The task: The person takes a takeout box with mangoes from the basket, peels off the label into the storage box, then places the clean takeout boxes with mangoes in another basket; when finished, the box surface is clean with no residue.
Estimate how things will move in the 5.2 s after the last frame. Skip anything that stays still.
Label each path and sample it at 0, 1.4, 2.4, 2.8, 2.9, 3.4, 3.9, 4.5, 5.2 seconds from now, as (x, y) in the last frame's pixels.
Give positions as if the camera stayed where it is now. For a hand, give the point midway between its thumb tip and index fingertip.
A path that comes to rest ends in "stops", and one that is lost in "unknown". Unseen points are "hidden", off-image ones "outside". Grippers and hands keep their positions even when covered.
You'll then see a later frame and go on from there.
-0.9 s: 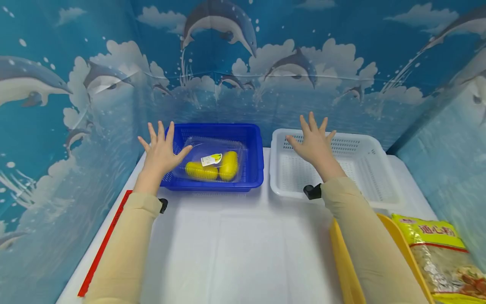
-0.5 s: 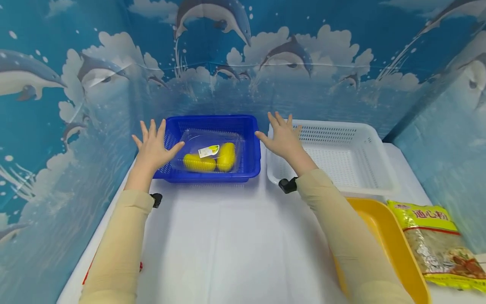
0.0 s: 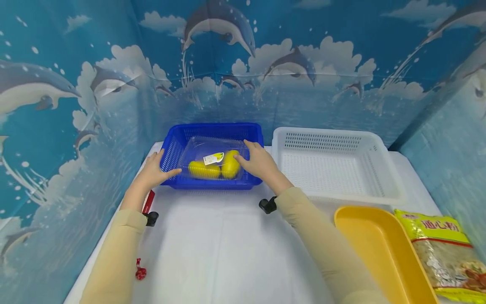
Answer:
clear plastic takeout box with mangoes: (213, 160) (236, 152) (266, 233) stops
white and yellow sticker label: (213, 159) (241, 152) (271, 236) stops
left hand: (179, 159) (174, 165) (174, 166) (183, 174) (195, 185) (237, 219) stops
right hand: (247, 148) (284, 152) (316, 236) (317, 237) (317, 238) (317, 239) (312, 221) (288, 229) (286, 231)

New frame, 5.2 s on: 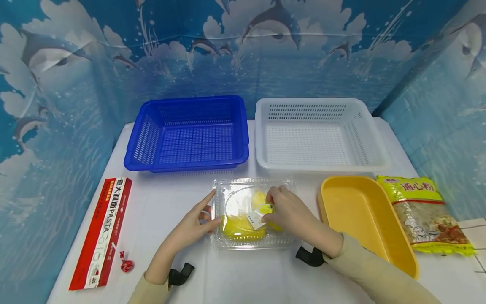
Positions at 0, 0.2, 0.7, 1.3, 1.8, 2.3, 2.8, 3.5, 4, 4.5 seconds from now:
clear plastic takeout box with mangoes: (254, 214) (255, 214) (255, 214) (258, 214) (257, 214) (257, 214) (253, 215) (290, 143) (306, 142) hidden
white and yellow sticker label: (260, 217) (260, 216) (271, 207) (347, 211) (343, 219) stops
left hand: (226, 205) (226, 205) (226, 205) (227, 206) (227, 206) (228, 206) (222, 206) (255, 131) (282, 128) unknown
right hand: (274, 212) (274, 209) (288, 201) (359, 202) (350, 209) (379, 168) (391, 152) stops

